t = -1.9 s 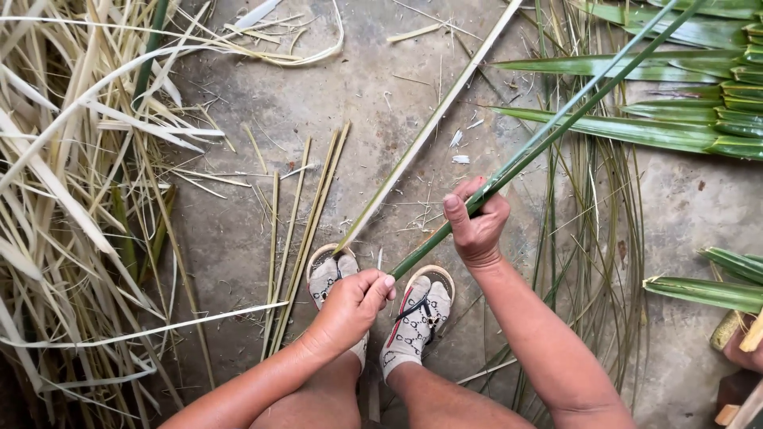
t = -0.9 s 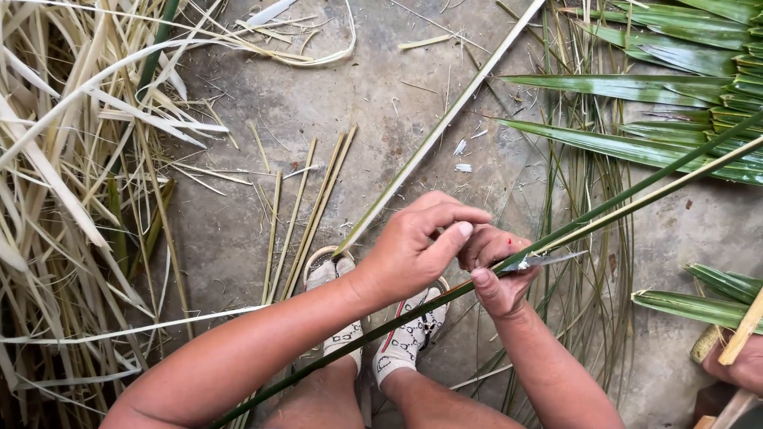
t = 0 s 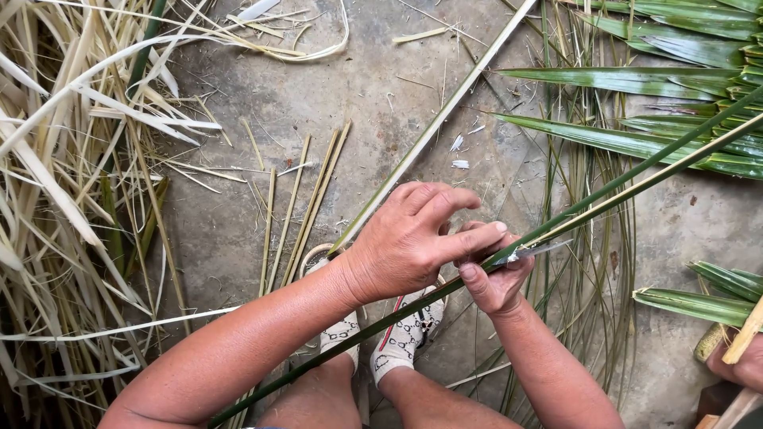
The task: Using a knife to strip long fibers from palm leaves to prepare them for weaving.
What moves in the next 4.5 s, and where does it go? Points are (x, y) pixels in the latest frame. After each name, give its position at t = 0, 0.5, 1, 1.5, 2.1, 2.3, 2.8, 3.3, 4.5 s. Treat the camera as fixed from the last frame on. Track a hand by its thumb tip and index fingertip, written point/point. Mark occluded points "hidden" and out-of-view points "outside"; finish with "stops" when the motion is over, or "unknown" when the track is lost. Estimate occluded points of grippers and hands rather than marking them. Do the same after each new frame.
long green palm stalk: (501, 257) (501, 255) (483, 243) (514, 234) (547, 243) (552, 247) (517, 251) (501, 247) (497, 262)
small dark-handled knife: (515, 254) (515, 251) (501, 232) (508, 240) (540, 252) (546, 254) (527, 248) (511, 242) (516, 253)
small white pith scrap: (460, 163) (460, 163) (460, 163) (460, 163) (478, 185) (485, 193) (503, 215) (505, 221) (507, 239)
left hand: (458, 223)/(503, 227) (452, 228)/(494, 211) (385, 195)/(395, 187) (454, 150)/(459, 146) (470, 160)/(470, 161) (471, 169)/(471, 172) (495, 215)/(501, 209) (496, 220)/(503, 216) (479, 242)/(502, 241)
right hand: (463, 266)/(471, 261) (460, 263)/(472, 261) (465, 245)/(472, 248) (466, 257)/(474, 254) (486, 267)/(498, 262) (493, 268)/(503, 264) (477, 266)/(488, 262) (468, 266)/(484, 259) (465, 268)/(479, 263)

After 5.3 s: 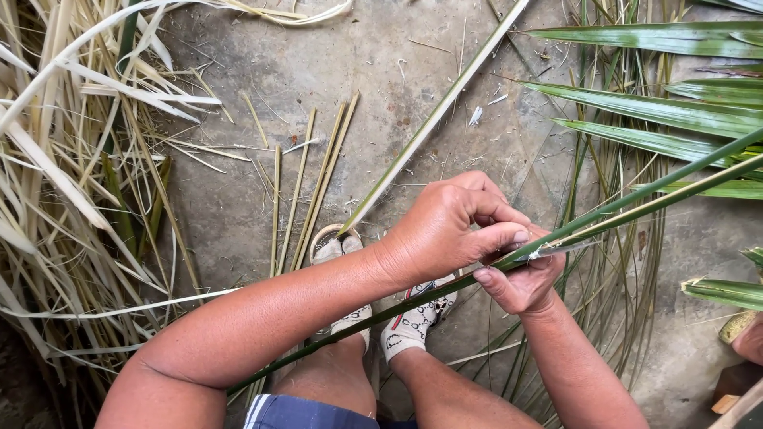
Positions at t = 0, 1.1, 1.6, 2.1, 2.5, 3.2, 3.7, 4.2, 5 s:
long green palm stalk: (510, 260) (508, 267) (504, 260) (500, 254) (495, 259) (488, 258) (516, 173) (551, 188) (517, 206)
small dark-handled knife: (539, 253) (537, 263) (532, 251) (528, 244) (529, 249) (525, 244) (493, 198) (534, 198) (511, 206)
small white pith scrap: (521, 237) hidden (515, 234) (512, 227) (514, 226) (444, 202) (403, 174) stops
left hand: (516, 235)/(520, 226) (518, 238)/(505, 235) (507, 230)/(502, 227) (490, 231)/(496, 217) (466, 233)/(503, 222) (433, 212)/(426, 205) (388, 275)/(387, 300) (412, 280)/(403, 308) (429, 260)/(421, 289)
right hand: (476, 273)/(491, 257) (466, 278)/(470, 272) (470, 270)/(488, 262) (474, 264)/(486, 253) (473, 267)/(489, 256) (459, 262)/(482, 254) (481, 193)/(475, 192) (508, 196)/(507, 200) (479, 231)/(476, 224)

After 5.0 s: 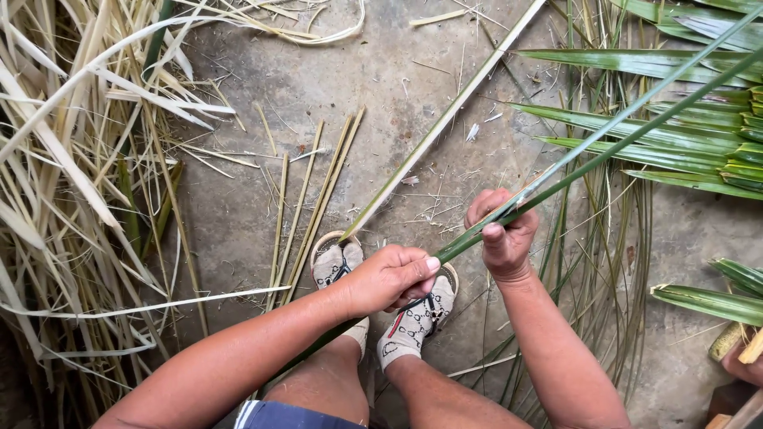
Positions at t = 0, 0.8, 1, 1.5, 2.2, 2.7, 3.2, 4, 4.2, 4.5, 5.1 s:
long green palm stalk: (515, 209) (543, 182) (538, 176) (532, 186) (483, 202) (518, 186) (545, 179) (584, 234) (580, 243) (601, 213) (594, 180)
small dark-handled knife: (510, 207) (525, 196) (517, 196) (503, 205) (473, 208) (541, 165) (528, 190) (524, 262) (532, 264) (521, 262) (511, 224)
left hand: (433, 258)/(425, 285) (411, 271)/(411, 296) (415, 274)/(413, 298) (422, 273)/(417, 298) (430, 248)/(430, 275) (391, 279)/(390, 305) (410, 278)/(406, 303) (437, 302)/(427, 317) (438, 303)/(428, 319) (430, 296)/(425, 319) (421, 287)/(417, 308)
right hand: (481, 229)/(477, 225) (506, 198)/(497, 200) (482, 214)/(493, 201) (468, 229)/(481, 212) (446, 224)/(444, 226) (521, 169)/(510, 182) (481, 217)/(494, 206) (512, 292)/(491, 265) (505, 305)/(494, 263) (503, 313)/(496, 230) (583, 257)/(592, 265)

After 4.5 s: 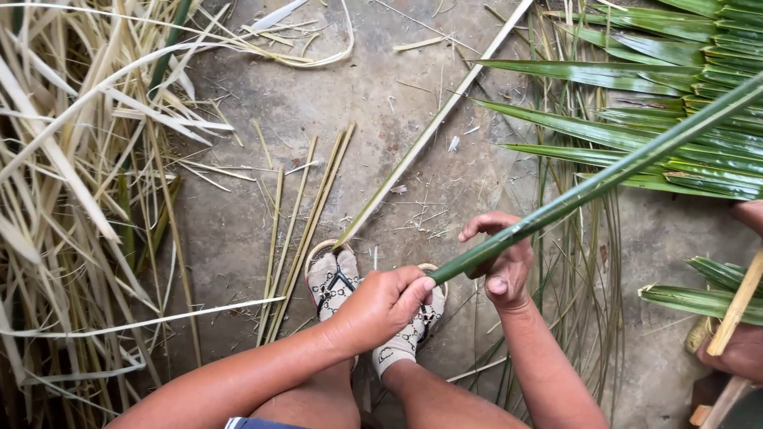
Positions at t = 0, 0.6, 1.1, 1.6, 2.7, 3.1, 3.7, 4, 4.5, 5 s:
long green palm stalk: (572, 199) (565, 174) (535, 184) (517, 185) (532, 178) (554, 185) (507, 212) (543, 181) (526, 196) (507, 201)
small dark-handled knife: (507, 247) (496, 218) (491, 212) (481, 210) (488, 213) (494, 229) (493, 216) (546, 178) (534, 182) (505, 196)
left hand: (427, 284)/(423, 307) (417, 278)/(415, 300) (418, 263)/(418, 286) (410, 262)/(411, 285) (414, 266)/(414, 288) (430, 270)/(430, 290) (431, 269)/(432, 293) (392, 293)/(390, 323) (399, 286)/(393, 318) (410, 277)/(404, 311)
right hand: (494, 292)/(482, 222) (564, 251)/(573, 257) (507, 285)/(508, 285) (468, 336)/(464, 326) (482, 276)/(499, 246) (508, 242)/(468, 234) (513, 219)/(471, 237) (561, 186)/(522, 202) (532, 200)/(509, 206) (485, 228)/(488, 221)

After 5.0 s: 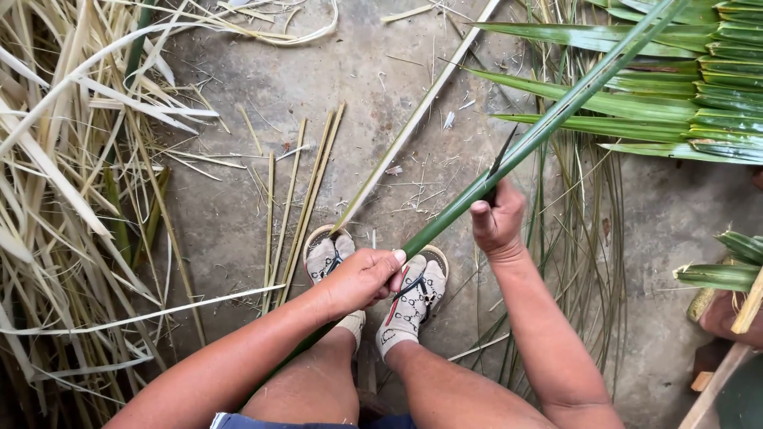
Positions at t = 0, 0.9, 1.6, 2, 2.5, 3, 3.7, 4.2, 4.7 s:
long green palm stalk: (495, 175) (546, 142) (525, 141) (519, 141) (476, 152) (492, 127) (483, 127) (477, 131) (484, 120)
small dark-handled knife: (494, 170) (574, 120) (504, 152) (474, 175) (438, 192) (532, 80) (529, 76) (514, 87) (491, 110)
left hand: (400, 255)/(395, 288) (353, 274)/(351, 294) (379, 267)/(374, 298) (383, 262)/(379, 295) (386, 245)/(385, 274) (306, 299)/(301, 306) (303, 320)/(302, 332) (305, 315)/(303, 334) (306, 302)/(302, 314)
right hand: (473, 203)/(477, 197) (592, 129)/(542, 154) (491, 179)/(488, 184) (470, 193)/(458, 210) (454, 183)/(430, 221) (524, 99)/(522, 123) (551, 70)/(516, 108) (522, 86)/(507, 118) (478, 128)/(477, 136)

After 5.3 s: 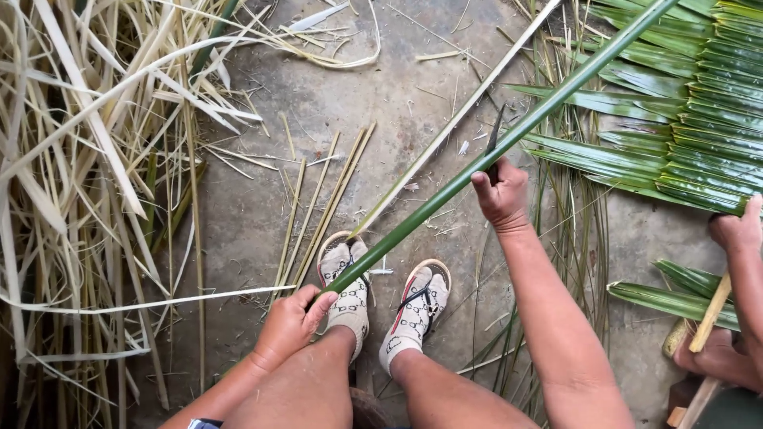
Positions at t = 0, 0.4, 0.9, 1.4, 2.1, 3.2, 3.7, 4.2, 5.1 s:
long green palm stalk: (495, 154) (504, 149) (501, 150) (503, 141) (518, 149) (523, 147) (510, 152) (504, 151) (480, 133)
small dark-handled knife: (491, 148) (480, 169) (463, 180) (444, 190) (483, 178) (492, 174) (466, 198) (456, 209) (418, 226)
left hand: (333, 302)/(324, 313) (343, 292)/(338, 307) (367, 276)/(358, 303) (384, 265)/(374, 292) (367, 292)/(363, 292) (362, 284)/(358, 306) (368, 288)/(364, 313) (378, 286)/(373, 308) (385, 299)/(376, 306)
right hand: (479, 169)/(481, 160) (472, 184)/(465, 190) (453, 193)/(457, 205) (441, 207)/(437, 220) (484, 180)/(467, 208) (470, 206)/(480, 204) (459, 225)/(466, 230) (442, 251)/(457, 253) (432, 257)/(441, 245)

